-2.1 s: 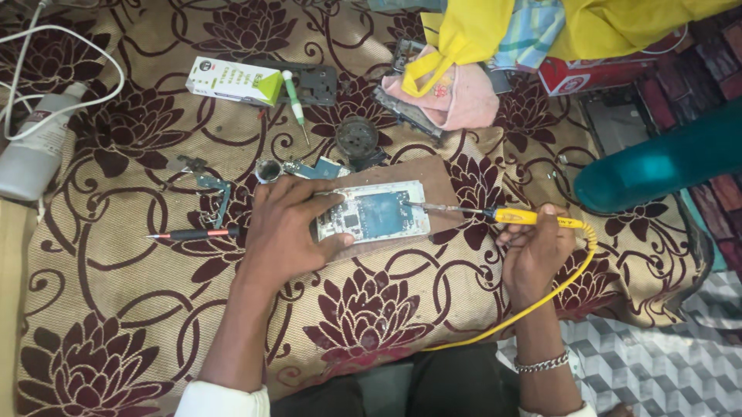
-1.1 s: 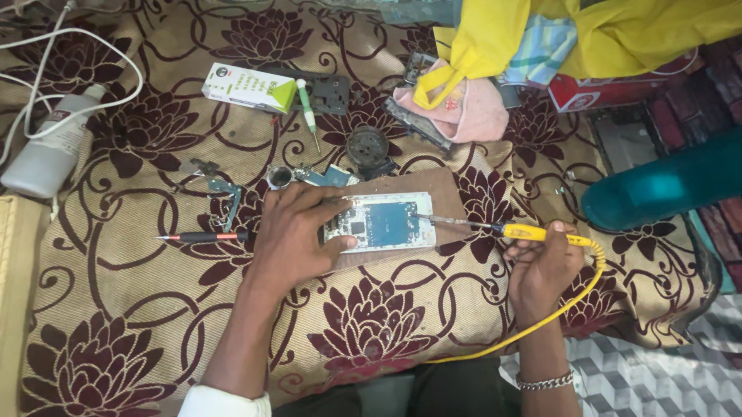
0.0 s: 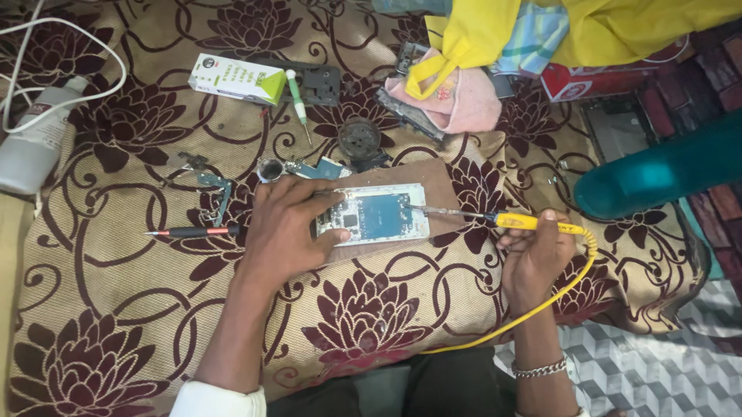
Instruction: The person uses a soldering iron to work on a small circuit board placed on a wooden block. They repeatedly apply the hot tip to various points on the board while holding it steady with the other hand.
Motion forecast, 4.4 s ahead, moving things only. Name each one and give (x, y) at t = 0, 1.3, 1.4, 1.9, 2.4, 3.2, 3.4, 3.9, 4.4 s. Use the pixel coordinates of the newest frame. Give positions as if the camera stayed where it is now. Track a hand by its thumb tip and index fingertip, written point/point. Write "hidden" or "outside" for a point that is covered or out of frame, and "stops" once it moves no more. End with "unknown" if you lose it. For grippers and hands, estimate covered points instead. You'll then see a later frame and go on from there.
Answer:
blue circuit board in white phone frame: (373, 215) (373, 214) (373, 215) (373, 215) (376, 216) (381, 227) stops
left hand: (344, 239)/(338, 197) (344, 239)/(338, 198) (344, 239)/(338, 197) (343, 241)/(337, 199) (345, 241)/(340, 200) (361, 260)/(345, 208) (366, 258)/(343, 208) (368, 251)/(346, 206) (368, 261)/(346, 207)
right hand: (551, 212)/(537, 215) (551, 211)/(535, 218) (552, 213)/(537, 217) (549, 213)/(536, 217) (552, 213)/(534, 220) (544, 216)/(524, 225) (546, 222)/(524, 232) (546, 210)/(530, 218) (549, 217)/(536, 222)

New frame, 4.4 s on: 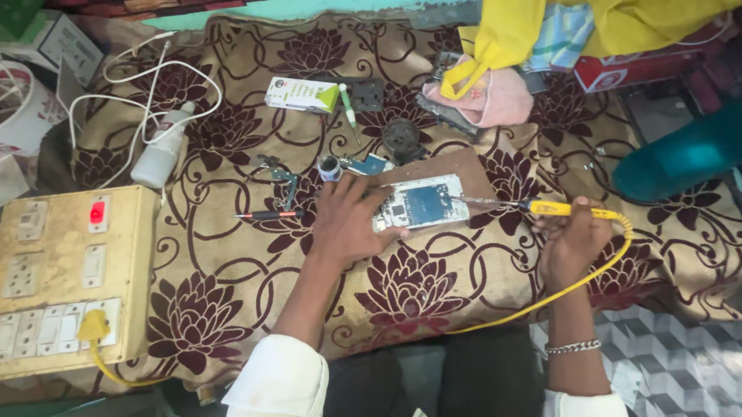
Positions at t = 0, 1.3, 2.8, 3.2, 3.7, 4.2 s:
left hand: (405, 236)/(386, 190) (403, 232)/(386, 187) (406, 230)/(384, 191) (403, 230)/(382, 191) (396, 225)/(383, 191) (396, 222)/(384, 189)

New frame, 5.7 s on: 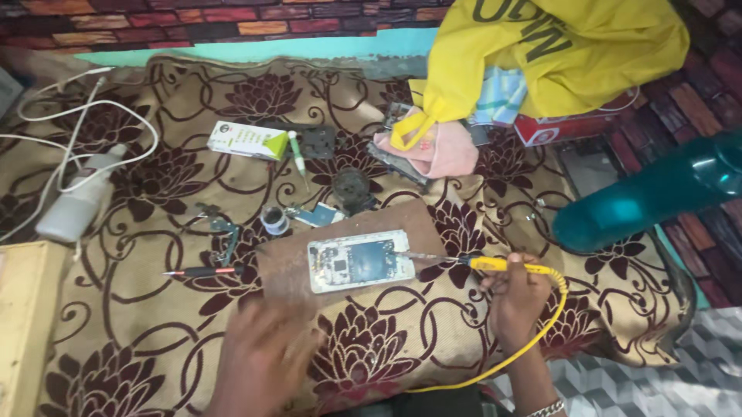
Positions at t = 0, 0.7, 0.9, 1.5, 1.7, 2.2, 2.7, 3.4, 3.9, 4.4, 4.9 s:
left hand: (330, 333)/(320, 298) (344, 291)/(328, 251) (349, 291)/(327, 249) (340, 286)/(328, 248) (338, 286)/(327, 249) (338, 286)/(326, 248) (336, 289)/(322, 251) (337, 286)/(324, 248) (340, 283)/(325, 245) stops

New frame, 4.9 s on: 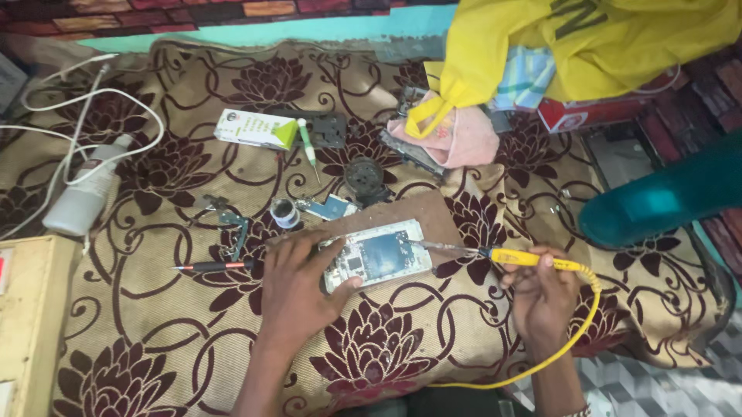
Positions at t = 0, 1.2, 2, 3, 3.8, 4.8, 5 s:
left hand: (359, 283)/(338, 242) (359, 286)/(339, 246) (353, 281)/(332, 244) (353, 282)/(334, 245) (352, 281)/(336, 245) (343, 277)/(335, 245) (345, 276)/(337, 243)

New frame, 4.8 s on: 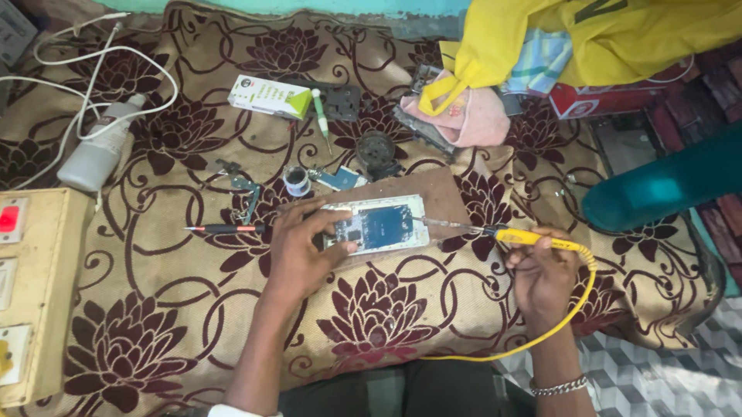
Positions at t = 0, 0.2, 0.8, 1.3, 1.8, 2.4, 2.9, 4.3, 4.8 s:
right hand: (546, 242)/(538, 233) (551, 245)/(542, 234) (558, 247)/(541, 236) (560, 246)/(543, 238) (556, 249)/(541, 238) (553, 248)/(539, 239) (554, 249)/(538, 238) (549, 241)/(534, 237) (549, 244)/(537, 235)

